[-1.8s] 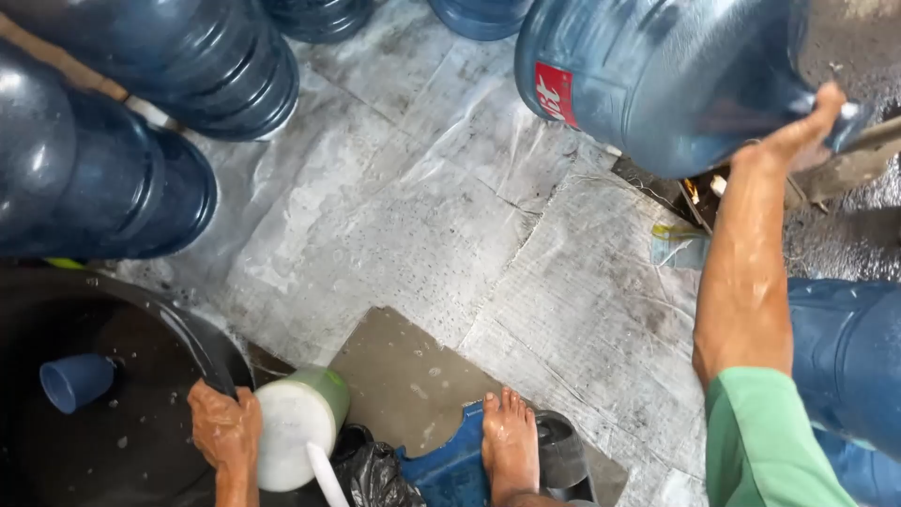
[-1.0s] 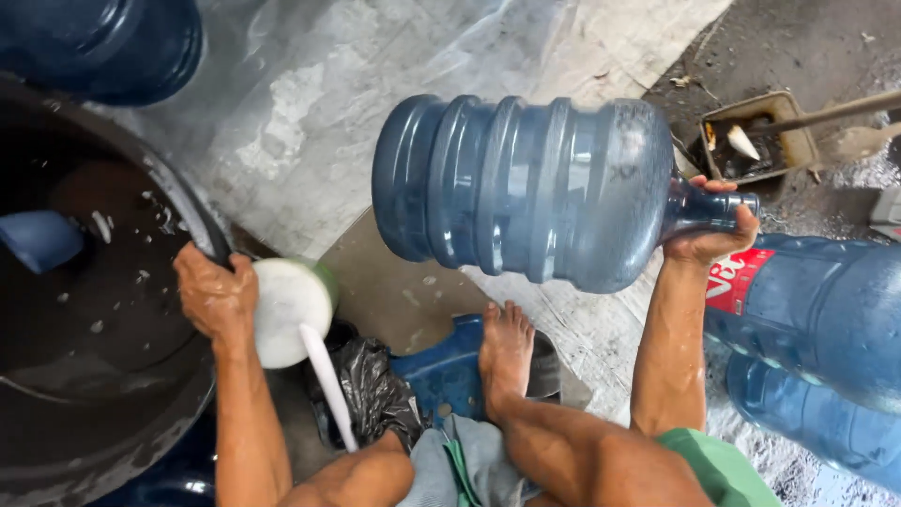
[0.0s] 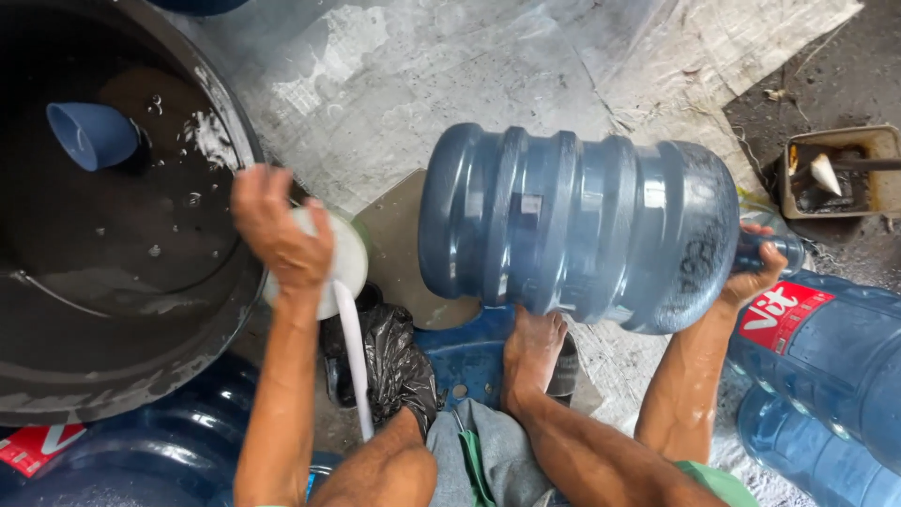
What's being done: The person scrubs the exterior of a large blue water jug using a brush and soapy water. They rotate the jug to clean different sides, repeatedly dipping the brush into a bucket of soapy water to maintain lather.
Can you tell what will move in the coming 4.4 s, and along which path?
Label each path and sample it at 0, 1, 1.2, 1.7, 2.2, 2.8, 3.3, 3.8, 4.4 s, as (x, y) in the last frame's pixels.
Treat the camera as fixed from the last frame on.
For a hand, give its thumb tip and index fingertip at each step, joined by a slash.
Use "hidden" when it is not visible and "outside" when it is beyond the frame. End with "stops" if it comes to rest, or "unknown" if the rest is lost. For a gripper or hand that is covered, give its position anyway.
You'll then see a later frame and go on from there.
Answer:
large blue water jug with handwriting: (581, 225) (577, 232) (597, 227) (549, 191) (553, 198) (561, 187) (563, 183) stops
left hand: (309, 193)/(285, 170) (634, 419)/(608, 271) (685, 423)/(683, 275) (433, 195)/(407, 156) (321, 251)/(322, 256) (324, 238)/(322, 240) (317, 237)/(299, 244) (317, 239)/(318, 238) (311, 241)/(289, 221)
right hand: (767, 245)/(770, 234) (762, 215)/(758, 211) (715, 221)/(717, 221) (684, 164)/(704, 178) (643, 162)/(677, 133) (506, 156)/(512, 133) (510, 146)/(514, 127) (510, 139)/(512, 121) (512, 133)/(512, 118)

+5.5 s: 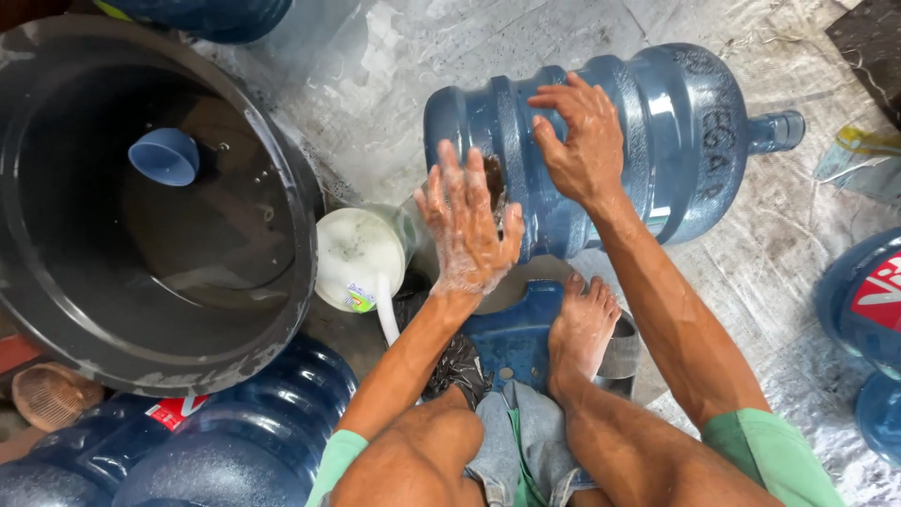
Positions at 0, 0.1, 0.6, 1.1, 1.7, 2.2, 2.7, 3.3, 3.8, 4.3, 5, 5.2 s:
small dark scrub brush: (487, 183) (495, 193) (487, 201) (485, 231) (487, 242) (457, 181) (456, 185) (433, 132) (451, 120) (483, 139) (486, 230) (473, 82)
left hand: (516, 206)/(480, 154) (520, 217)/(478, 154) (510, 217)/(502, 148) (508, 253)/(511, 183) (492, 262)/(498, 224) (480, 196)/(451, 147) (475, 189)/(453, 146) (461, 153)/(416, 99) (476, 143)/(442, 81) (508, 158)/(471, 102) (516, 228)/(504, 179) (503, 100)/(472, 58)
right hand: (538, 119)/(532, 105) (545, 124)/(533, 110) (556, 133)/(534, 127) (555, 130)/(537, 126) (551, 122)/(533, 118) (521, 133)/(524, 116) (514, 119)/(521, 105) (515, 121)/(523, 107) (510, 119)/(521, 104) (510, 117)/(523, 103) (525, 95)/(528, 104) (528, 108)/(524, 107)

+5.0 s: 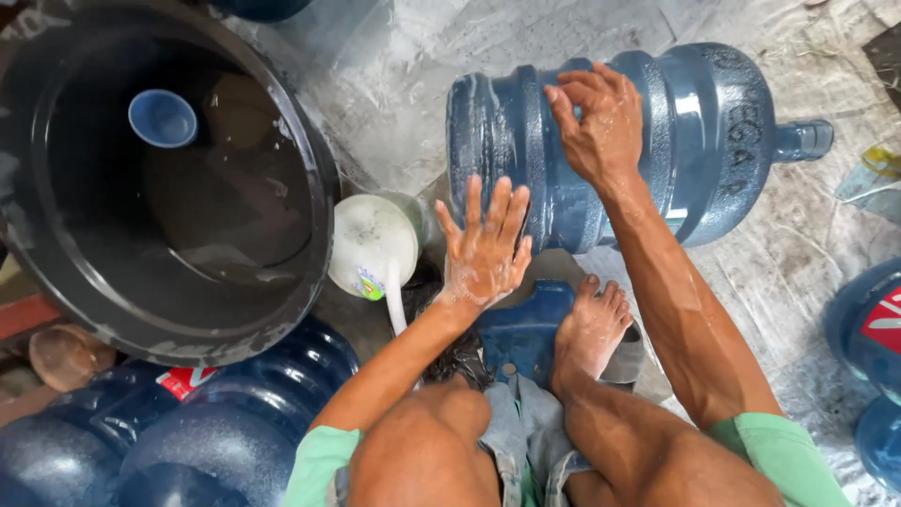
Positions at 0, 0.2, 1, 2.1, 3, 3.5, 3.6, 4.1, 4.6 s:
large blue water jug with handwriting: (612, 152) (606, 150) (610, 148) (606, 166) (609, 159) (610, 149) (608, 154) (609, 148) (616, 134)
small dark scrub brush: (500, 223) (498, 72) (510, 107) (478, 61) (496, 236) (477, 219) (477, 246) (456, 224) (463, 215)
left hand: (531, 222)/(522, 172) (526, 92)/(498, 48) (532, 126)/(512, 65) (490, 81)/(475, 46) (502, 250)/(508, 186) (495, 222)/(476, 172) (495, 242)/(480, 206) (479, 224)/(444, 184) (495, 214)/(454, 184)
right hand: (549, 89)/(551, 98) (551, 103)/(547, 101) (549, 94)/(548, 89) (553, 136)/(552, 125) (552, 108)/(550, 101) (551, 93)/(549, 90) (548, 92)/(547, 90) (551, 84)/(547, 83) (552, 62)/(548, 61)

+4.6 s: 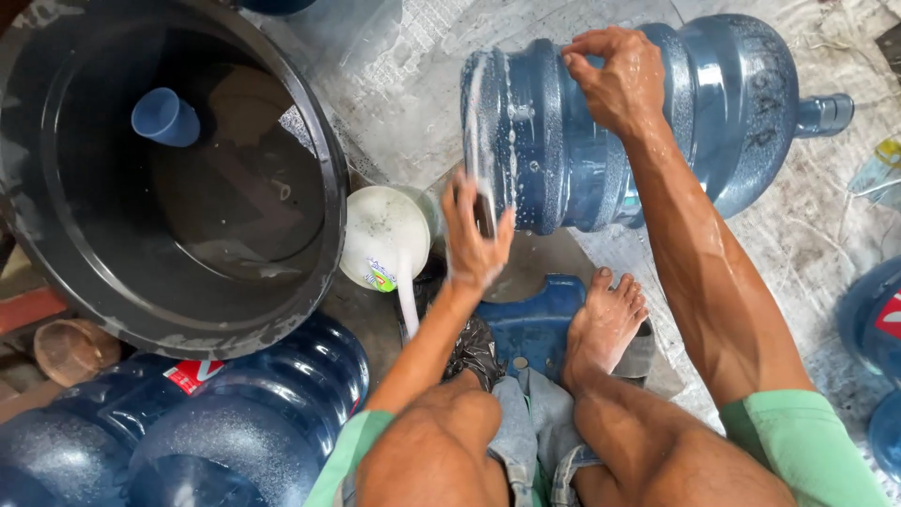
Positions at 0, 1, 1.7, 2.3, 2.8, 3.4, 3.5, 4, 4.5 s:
large blue water jug with handwriting: (632, 127) (626, 126) (626, 127) (625, 124) (625, 135) (627, 130) (625, 130) (617, 152) (624, 157)
small dark scrub brush: (480, 208) (497, 232) (511, 169) (523, 111) (533, 113) (545, 115) (532, 97) (482, 112) (482, 212)
left hand: (511, 208)/(472, 177) (520, 240)/(491, 216) (545, 100)/(526, 41) (565, 146)/(512, 90) (567, 146)/(552, 90) (560, 147)/(559, 81) (548, 135)/(543, 64) (508, 144)/(493, 74) (506, 225)/(481, 156)
right hand: (569, 55)/(565, 55) (563, 53)/(560, 54) (563, 53)/(557, 53) (564, 54)/(558, 52) (568, 49)/(561, 58) (596, 24)/(565, 53) (592, 30)/(565, 54) (566, 114)/(565, 104) (572, 117)/(571, 110)

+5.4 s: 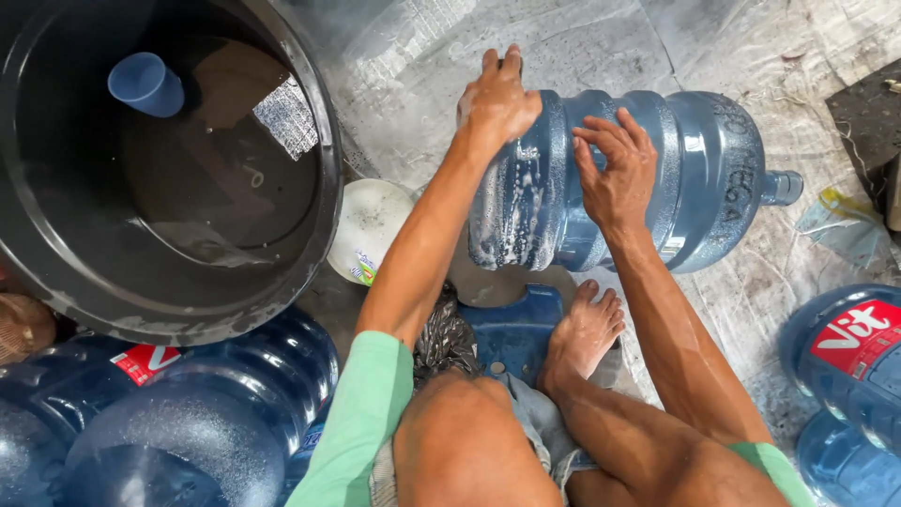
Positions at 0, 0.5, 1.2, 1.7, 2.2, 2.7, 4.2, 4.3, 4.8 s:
large blue water jug with handwriting: (617, 182) (625, 178) (623, 167) (625, 155) (626, 159) (625, 155) (621, 185) (621, 185) (606, 188)
small dark scrub brush: (507, 66) (505, 84) (487, 113) (479, 106) (489, 115) (495, 211) (482, 188) (483, 191) (463, 226)
left hand: (530, 98)/(512, 48) (526, 111)/(517, 52) (502, 134)/(486, 84) (498, 145)/(481, 93) (508, 148)/(505, 100) (514, 208)/(523, 179) (511, 209)/(494, 152) (516, 212)/(483, 150) (500, 234)/(464, 186)
right hand: (576, 141)/(575, 136) (577, 131)/(573, 125) (574, 97)/(572, 97) (575, 96)/(576, 95) (574, 84)/(572, 86) (571, 80)/(570, 83) (668, 150)/(671, 127) (775, 162)/(805, 151) (825, 166)/(810, 155)

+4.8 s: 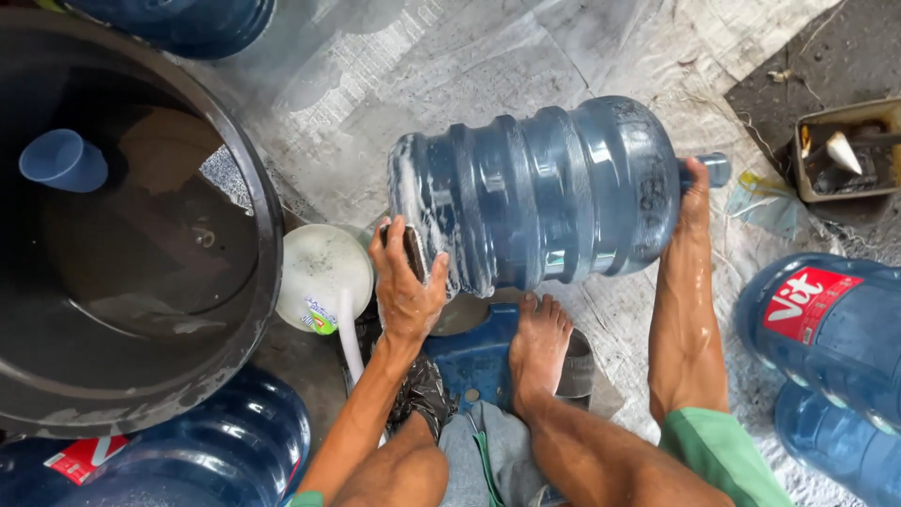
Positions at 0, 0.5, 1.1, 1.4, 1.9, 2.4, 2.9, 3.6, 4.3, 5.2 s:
large blue water jug with handwriting: (539, 196) (572, 169) (568, 186) (561, 203) (569, 196) (585, 170) (569, 164) (545, 183) (585, 204) (557, 226)
small dark scrub brush: (408, 253) (440, 261) (403, 213) (405, 175) (409, 189) (441, 185) (417, 205) (407, 215) (420, 164) (433, 157)
left hand: (448, 256)/(401, 214) (465, 263)/(430, 234) (427, 217)/(386, 179) (419, 188)/(388, 149) (419, 199)/(405, 159) (463, 193)/(436, 160) (453, 210)/(423, 181) (420, 222)/(387, 190) (434, 176)/(411, 141) (443, 174)/(427, 132)
right hand: (734, 148)/(721, 140) (838, 117)/(827, 121) (827, 139)/(837, 140) (829, 153)/(840, 147) (813, 170)/(808, 176) (817, 158)/(808, 162) (821, 164)/(815, 172) (860, 164)/(849, 129) (876, 175)/(891, 162) (854, 198)/(852, 172)

